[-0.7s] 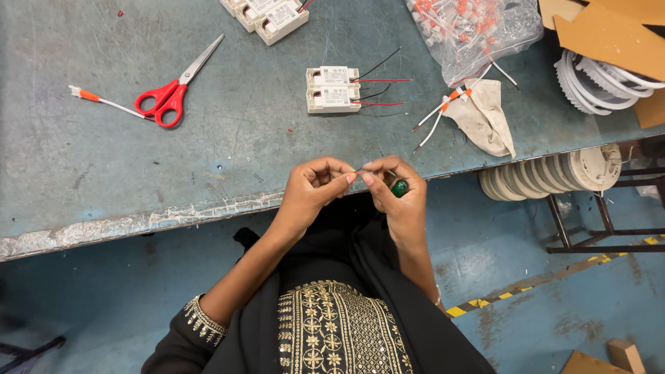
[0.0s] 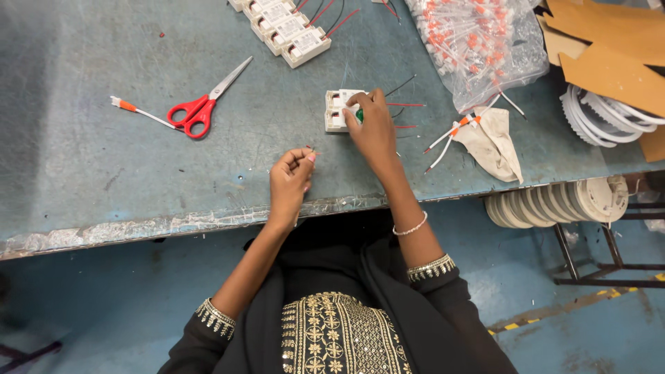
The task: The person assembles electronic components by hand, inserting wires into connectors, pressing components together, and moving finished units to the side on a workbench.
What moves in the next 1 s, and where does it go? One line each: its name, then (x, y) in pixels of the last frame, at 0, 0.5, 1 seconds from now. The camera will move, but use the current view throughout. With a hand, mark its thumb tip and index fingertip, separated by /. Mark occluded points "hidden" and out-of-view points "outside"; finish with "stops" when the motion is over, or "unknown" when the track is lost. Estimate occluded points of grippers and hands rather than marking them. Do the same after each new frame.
white driver module with red and black leads: (348, 122) (352, 170) (356, 175)
green-handled screwdriver: (361, 115) (370, 173) (365, 168)
short white wire: (309, 151) (323, 166) (327, 181)
left hand: (312, 154)/(316, 154) (329, 167)/(329, 166) (337, 175)/(334, 172)
right hand: (346, 112)/(351, 105) (357, 160)/(364, 159) (410, 135)/(395, 170)

